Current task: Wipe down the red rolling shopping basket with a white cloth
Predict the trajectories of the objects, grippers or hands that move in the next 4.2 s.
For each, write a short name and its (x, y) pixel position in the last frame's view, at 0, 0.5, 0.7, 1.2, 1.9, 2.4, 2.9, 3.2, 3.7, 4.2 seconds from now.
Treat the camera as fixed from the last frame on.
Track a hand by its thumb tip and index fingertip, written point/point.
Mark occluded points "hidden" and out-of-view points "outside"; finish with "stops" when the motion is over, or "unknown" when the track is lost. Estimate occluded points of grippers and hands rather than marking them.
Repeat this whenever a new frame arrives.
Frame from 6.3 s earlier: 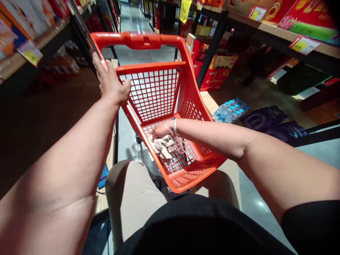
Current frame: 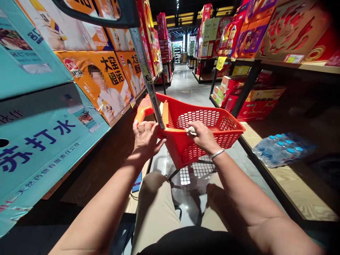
white cloth: (191, 131) (191, 132) (200, 131) (193, 132) (188, 133) (176, 132) (178, 132) (170, 153) (180, 144) (190, 134)
left hand: (164, 138)/(160, 126) (162, 138)/(157, 125) (162, 139)/(158, 124) (158, 135)/(153, 121) (158, 135)/(152, 125) (158, 134)/(154, 119) (157, 133)/(155, 120) (158, 134)/(155, 118) (183, 142)/(184, 121) (184, 138)/(179, 120)
right hand: (190, 134)/(185, 124) (194, 135)/(187, 127) (198, 134)/(194, 127) (194, 136)/(190, 127) (185, 138)/(183, 128) (175, 136)/(171, 126) (176, 139)/(172, 132) (172, 156)/(168, 156) (181, 149)/(178, 148) (191, 136)/(187, 131)

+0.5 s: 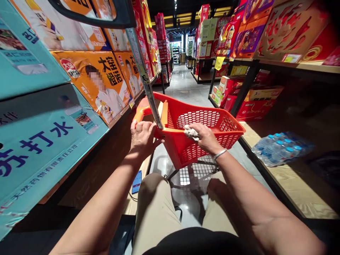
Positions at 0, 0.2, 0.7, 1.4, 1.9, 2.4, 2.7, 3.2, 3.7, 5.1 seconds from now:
red rolling shopping basket: (189, 130) (188, 130) (189, 129) (191, 131) (190, 131) (189, 131) (188, 131) (189, 130) (187, 127) (185, 118)
white cloth: (191, 132) (200, 131) (193, 132) (187, 134) (176, 133) (177, 133) (170, 153) (179, 144) (190, 134) (205, 130)
left hand: (161, 138)/(156, 126) (162, 139)/(158, 124) (158, 136)/(152, 122) (157, 135)/(152, 126) (157, 134)/(153, 119) (157, 134)/(154, 120) (158, 134)/(154, 119) (183, 143)/(183, 121) (184, 138)/(178, 120) (182, 128)/(179, 115)
right hand: (194, 135)/(186, 127) (197, 134)/(194, 127) (194, 136)/(189, 127) (185, 138)/(183, 128) (174, 136)/(171, 127) (176, 140)/(172, 132) (172, 157)/(168, 157) (181, 149)/(178, 148) (190, 136)/(187, 131) (206, 134)/(202, 131)

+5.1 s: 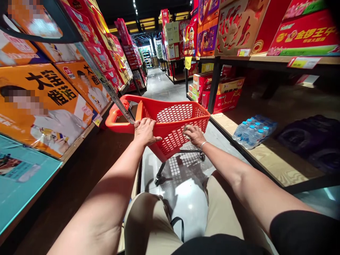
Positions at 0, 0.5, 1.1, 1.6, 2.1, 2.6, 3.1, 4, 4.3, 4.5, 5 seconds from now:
red rolling shopping basket: (162, 125) (161, 126) (161, 128) (161, 128) (158, 126) (157, 127) (155, 125) (155, 125) (152, 124) stops
white cloth: (186, 132) (171, 140) (164, 151) (179, 127) (207, 120) (182, 140) (173, 136) (200, 144) (197, 124) (201, 138) (181, 127)
left hand: (161, 137)/(155, 124) (157, 134)/(155, 124) (154, 137)/(154, 126) (171, 135)/(169, 121) (172, 138)/(172, 125) (166, 138)/(171, 126) (168, 136)/(170, 126) (163, 136)/(169, 126) (160, 135)/(166, 127) stops
right hand: (188, 136)/(183, 134) (170, 141)/(167, 138) (163, 155)/(160, 155) (184, 131)/(175, 123) (206, 124)/(203, 117) (183, 145)/(179, 144) (174, 142)/(170, 140) (204, 146)/(199, 147) (199, 133)/(195, 132) (204, 142)/(198, 142) (182, 129)/(176, 123)

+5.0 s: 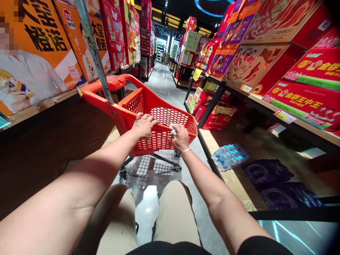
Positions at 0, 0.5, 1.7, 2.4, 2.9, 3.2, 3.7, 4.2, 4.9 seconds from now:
red rolling shopping basket: (146, 117) (142, 115) (153, 114) (149, 113) stops
white cloth: (173, 132) (191, 136) (184, 153) (196, 142) (186, 132) (189, 126) (182, 132) (180, 135) (169, 136)
left hand: (149, 132)/(158, 124) (150, 130)/(155, 123) (170, 133)/(175, 127) (164, 133)/(169, 128) (167, 139)/(174, 132) (166, 139)/(172, 132) (165, 137)/(171, 131) (160, 140)/(164, 132) (155, 138)/(161, 132)
right hand: (174, 134)/(170, 126) (190, 137)/(185, 132) (187, 157)/(181, 152) (193, 145)/(193, 139) (185, 134)/(184, 132) (188, 127)/(186, 126) (181, 134)/(180, 133) (177, 135)/(176, 134) (165, 136)/(169, 132)

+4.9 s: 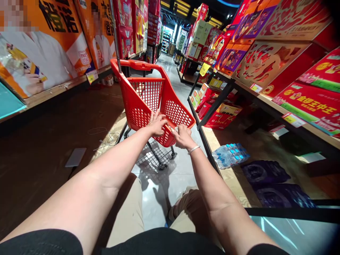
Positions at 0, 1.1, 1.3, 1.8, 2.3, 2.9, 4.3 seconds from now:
red rolling shopping basket: (154, 106) (154, 106) (153, 106) (153, 111) stops
white cloth: (176, 130) (170, 143) (174, 130) (180, 130) (172, 137) (167, 152) (179, 130)
left hand: (162, 132)/(167, 125) (160, 132)/(165, 127) (158, 133)/(163, 128) (163, 147)/(163, 141) (162, 136)/(162, 140) (161, 136)/(160, 141) (161, 142)/(158, 143)
right hand: (172, 130)/(175, 127) (170, 151)/(162, 146) (176, 139)/(170, 128) (181, 136)/(176, 128) (172, 145)/(169, 136) (169, 153)/(164, 151) (180, 133)/(177, 128)

